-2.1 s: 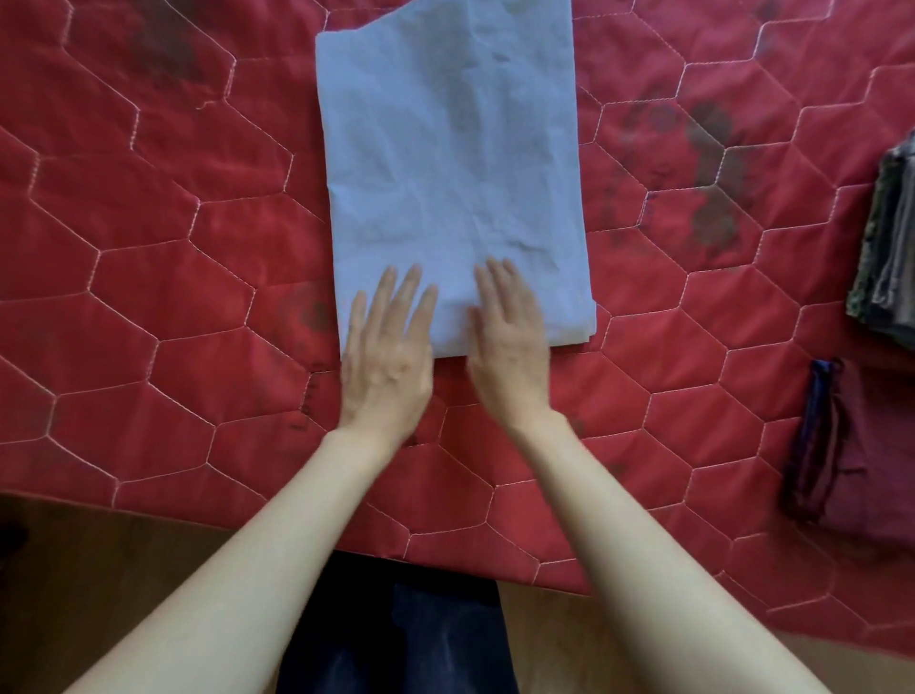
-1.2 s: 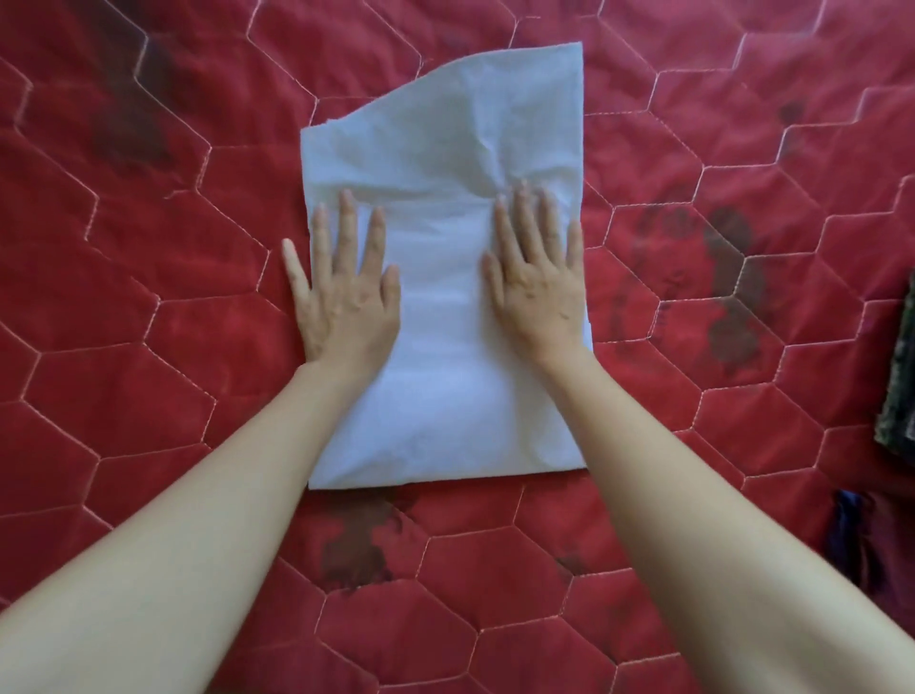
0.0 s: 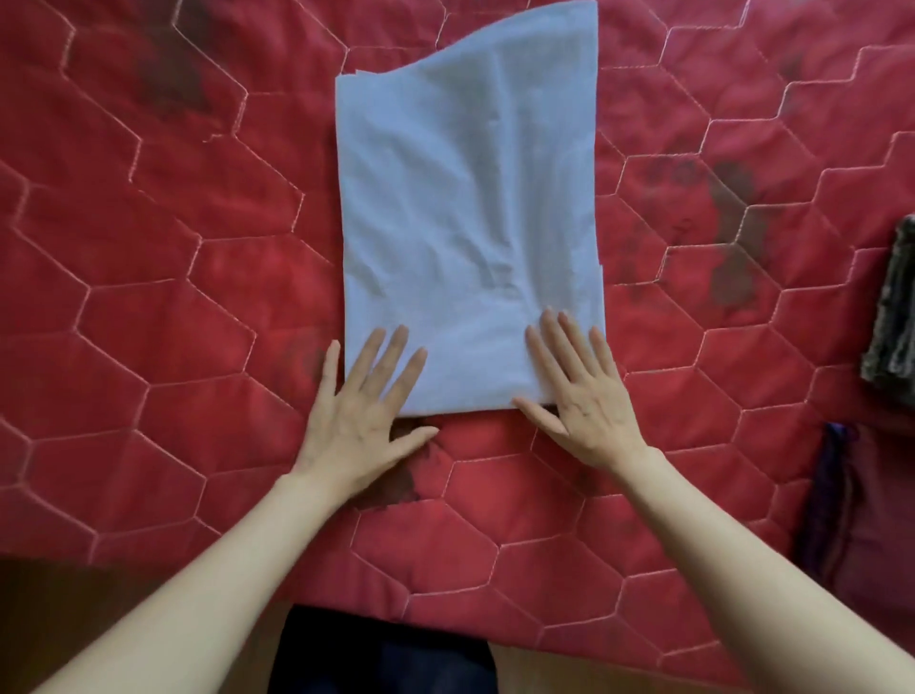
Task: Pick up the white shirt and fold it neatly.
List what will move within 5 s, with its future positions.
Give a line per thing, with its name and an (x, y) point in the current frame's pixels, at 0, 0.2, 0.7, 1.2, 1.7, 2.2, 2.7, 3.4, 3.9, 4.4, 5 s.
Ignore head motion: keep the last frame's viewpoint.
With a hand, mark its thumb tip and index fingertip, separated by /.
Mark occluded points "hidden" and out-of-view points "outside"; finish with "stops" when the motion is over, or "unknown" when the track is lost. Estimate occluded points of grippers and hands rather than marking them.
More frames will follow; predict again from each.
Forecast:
white shirt: (472, 229) (470, 231) (476, 269) (478, 383) (480, 243) (474, 209) (472, 183) (469, 151) (469, 151) (438, 203) (448, 426)
left hand: (427, 422)/(416, 348) (398, 414)/(404, 349) (344, 389)/(377, 393) (296, 400)/(323, 372) (336, 192)/(363, 164) (360, 188)/(357, 168) (450, 179)/(430, 129) (376, 232)/(345, 188) (378, 238)/(335, 195) (373, 248)/(314, 202) (368, 385)/(354, 328)
right hand: (518, 392)/(535, 327) (544, 395)/(546, 337) (609, 380)/(592, 375) (631, 408)/(632, 405) (575, 165)/(580, 153) (555, 142)/(552, 138) (532, 120)/(535, 121) (411, 226)/(403, 194) (498, 147)/(527, 90) (515, 232)/(547, 167) (511, 416)/(560, 372)

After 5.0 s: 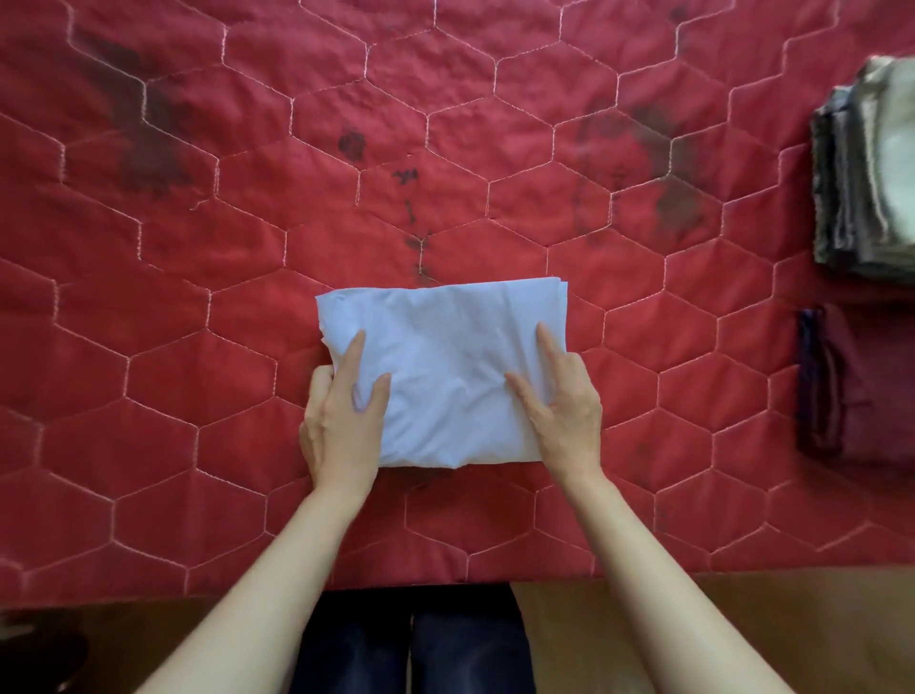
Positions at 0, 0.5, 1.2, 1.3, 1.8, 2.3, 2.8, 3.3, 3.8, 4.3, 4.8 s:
white shirt: (450, 372) (738, 469) outside outside outside outside outside (908, 393) (908, 393) (908, 393) outside
folded maroon and navy clothes: (862, 384) (862, 384) (862, 384) (862, 384) (862, 384) (862, 384) (862, 384) (862, 384) (862, 384) (862, 384) (805, 325)
left hand: (382, 376)/(357, 331) (579, 402)/(574, 343) outside outside outside (898, 404)/(883, 368) (911, 411)/(902, 370) (863, 381)/(854, 340) (883, 365)/(868, 323) (865, 372)/(849, 329) (864, 375)/(822, 331)
right hand: (511, 372)/(543, 323) (707, 448)/(765, 411) outside outside outside outside outside outside outside outside outside

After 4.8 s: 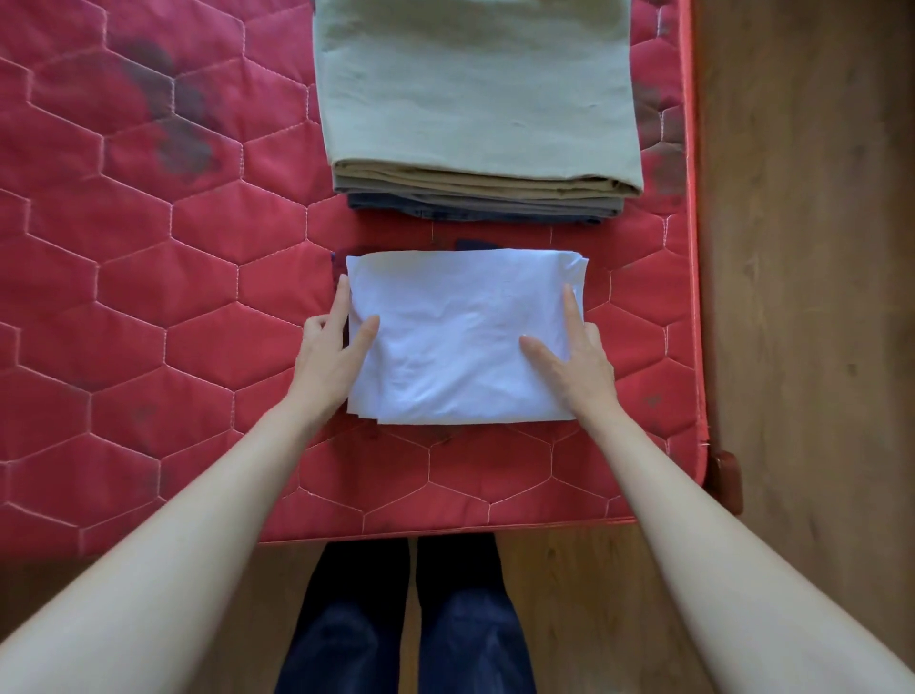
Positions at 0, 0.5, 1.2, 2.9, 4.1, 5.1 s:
white shirt: (463, 336) (453, 346) (464, 347) (494, 88) (501, 65) (518, 150)
folded maroon and navy clothes: (339, 268) (324, 290) (282, 251) (355, 59) (356, 55) (366, 126)
stack of folded khaki and gray clothes: (478, 97) (478, 97) (478, 97) (478, 97) (339, 30) (352, 83)
left hand: (375, 315)/(341, 271) (387, 332)/(346, 278) (378, 318)/(344, 252) (456, 43)/outside (336, 18)/(312, 14) (393, 154)/(353, 80)
right hand: (524, 334)/(566, 281) (509, 343)/(556, 295) (532, 345)/(590, 286) (498, 41)/outside (631, 31)/(604, 31) (612, 171)/(661, 107)

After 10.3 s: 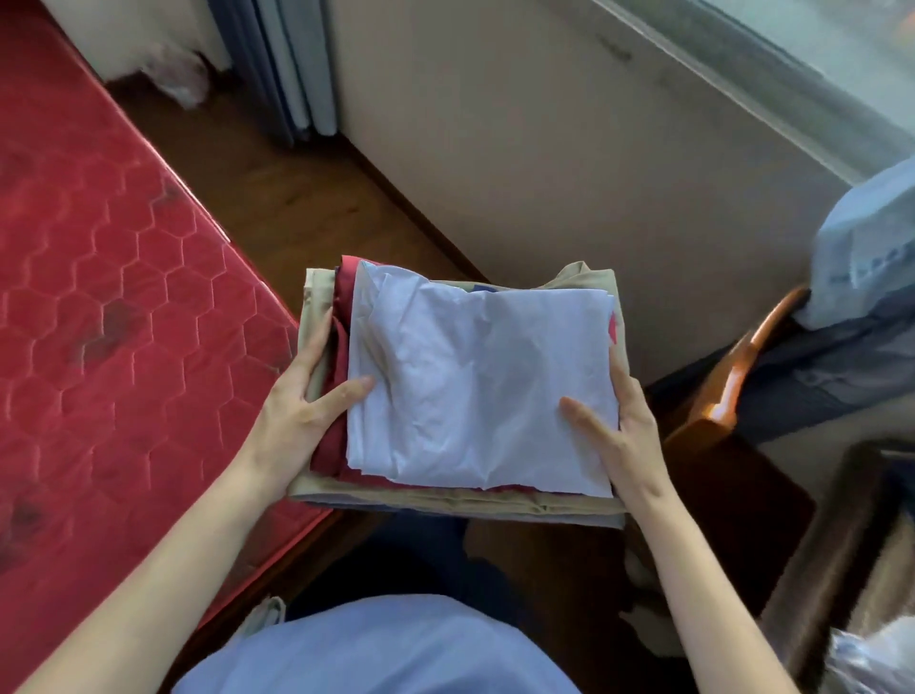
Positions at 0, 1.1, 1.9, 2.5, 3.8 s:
white shirt: (483, 384) (342, 29) outside outside outside
folded maroon and navy clothes: (340, 358) (266, 58) outside outside outside
stack of folded khaki and gray clothes: (316, 303) (227, 36) outside outside outside
left hand: (378, 374)/(333, 286) (294, 58)/(229, 48) outside outside outside
right hand: (566, 393)/(608, 328) (380, 3)/outside outside outside outside

